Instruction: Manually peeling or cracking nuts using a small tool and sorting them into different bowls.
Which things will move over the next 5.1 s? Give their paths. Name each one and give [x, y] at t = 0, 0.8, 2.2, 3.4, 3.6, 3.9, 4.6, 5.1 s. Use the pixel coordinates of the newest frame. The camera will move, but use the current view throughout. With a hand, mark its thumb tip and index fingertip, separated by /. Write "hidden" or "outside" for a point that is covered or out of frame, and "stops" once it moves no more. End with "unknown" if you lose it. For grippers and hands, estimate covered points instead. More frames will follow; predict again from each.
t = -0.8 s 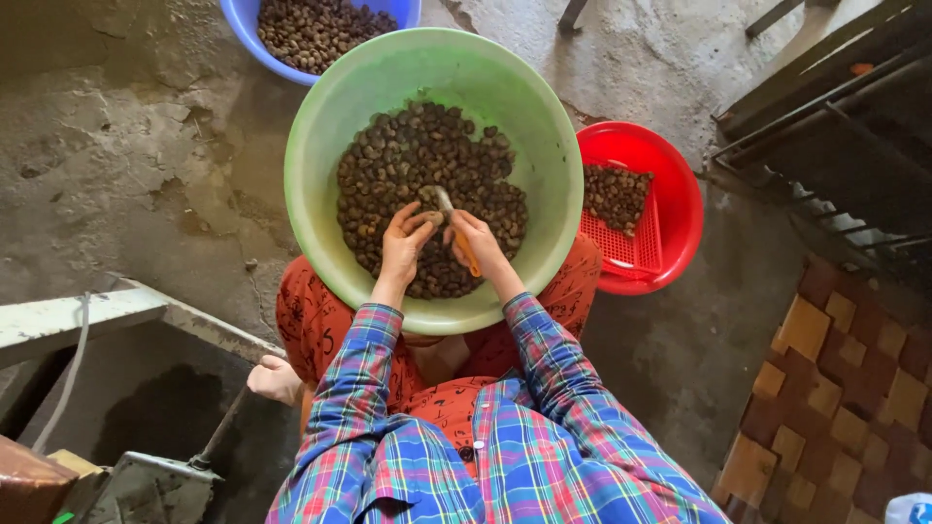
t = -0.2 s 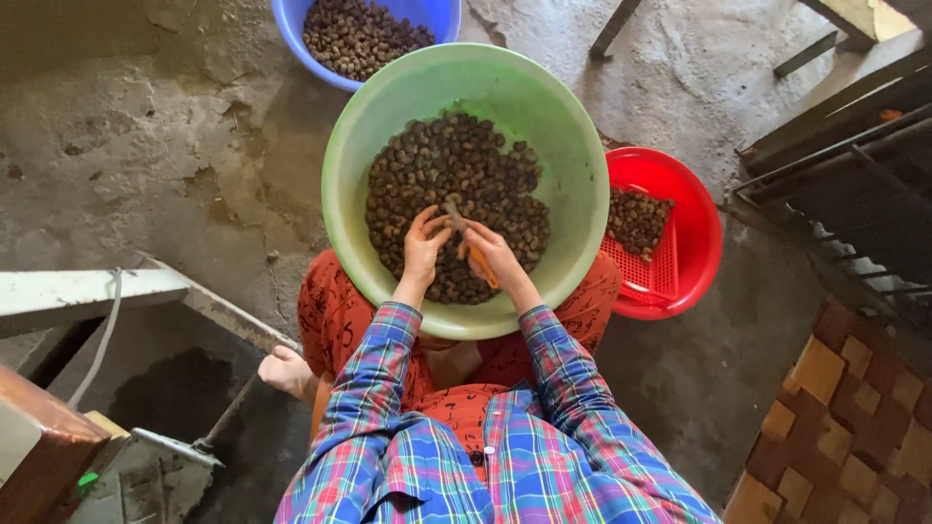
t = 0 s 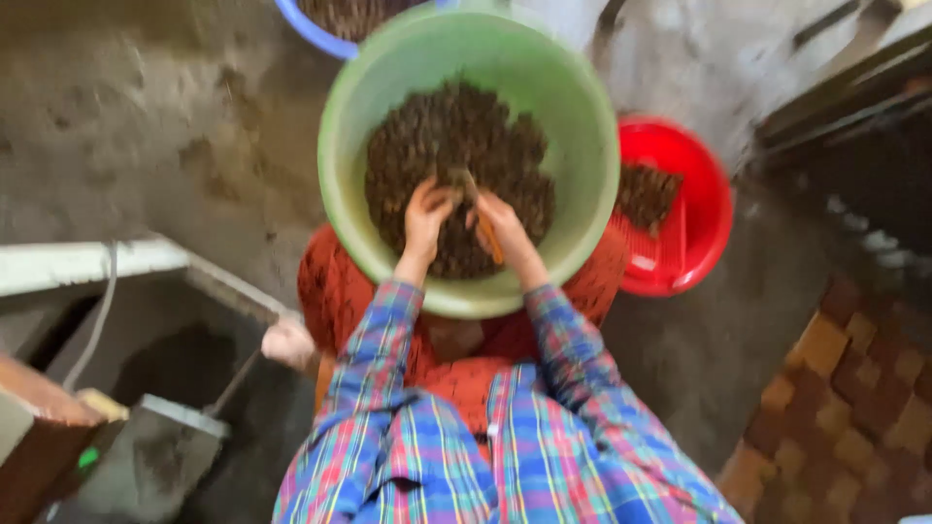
small knife with orange handle: [482, 218] [449, 169] [486, 198] [472, 223] [476, 222] [472, 223] [497, 198] [447, 180]
small brown nut: hidden hidden [462, 186] [450, 204] [450, 203] [450, 205] [451, 189] hidden
left hand: [454, 203]/[434, 178] [427, 184]/[434, 182] [455, 193]/[457, 184] [444, 201]/[445, 198] [440, 199]/[441, 197] [444, 199]/[444, 198] [439, 195]/[444, 190] [419, 188]/[424, 206]
right hand: [484, 197]/[472, 190] [452, 185]/[455, 179] [484, 183]/[470, 175] [473, 203]/[460, 192] [474, 198]/[456, 189] [473, 204]/[463, 189] [494, 174]/[483, 185] [456, 184]/[452, 170]

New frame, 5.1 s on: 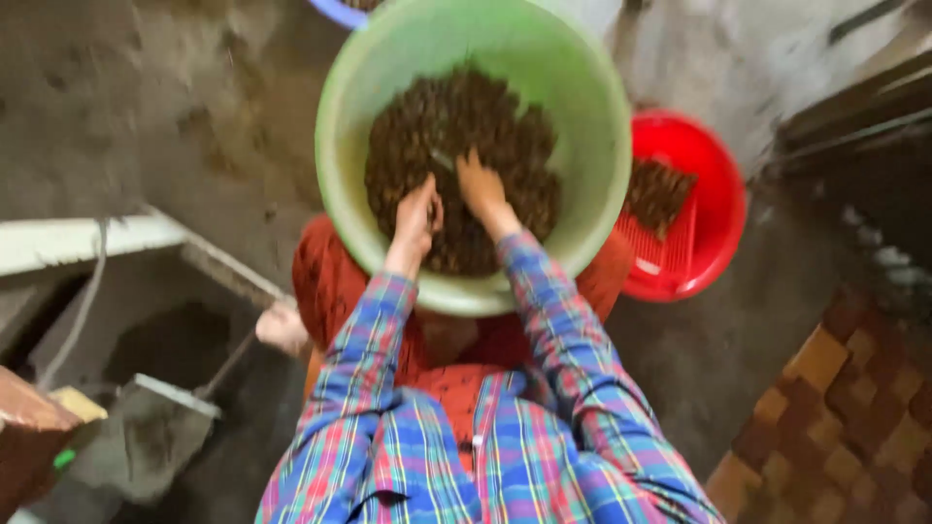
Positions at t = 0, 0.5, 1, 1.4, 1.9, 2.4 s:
small knife with orange handle: [456, 169] [481, 202] [480, 219] [486, 212] [477, 217] [485, 211]
left hand: [427, 177]/[432, 196] [456, 194]/[454, 191] [450, 189]/[451, 190] [456, 188]/[455, 189] [451, 187]/[451, 192] [446, 184]/[448, 191]
right hand: [466, 173]/[462, 159] [471, 185]/[468, 186] [477, 200]/[469, 186] [485, 191]/[474, 183] [478, 196]/[465, 188] [487, 196]/[473, 191]

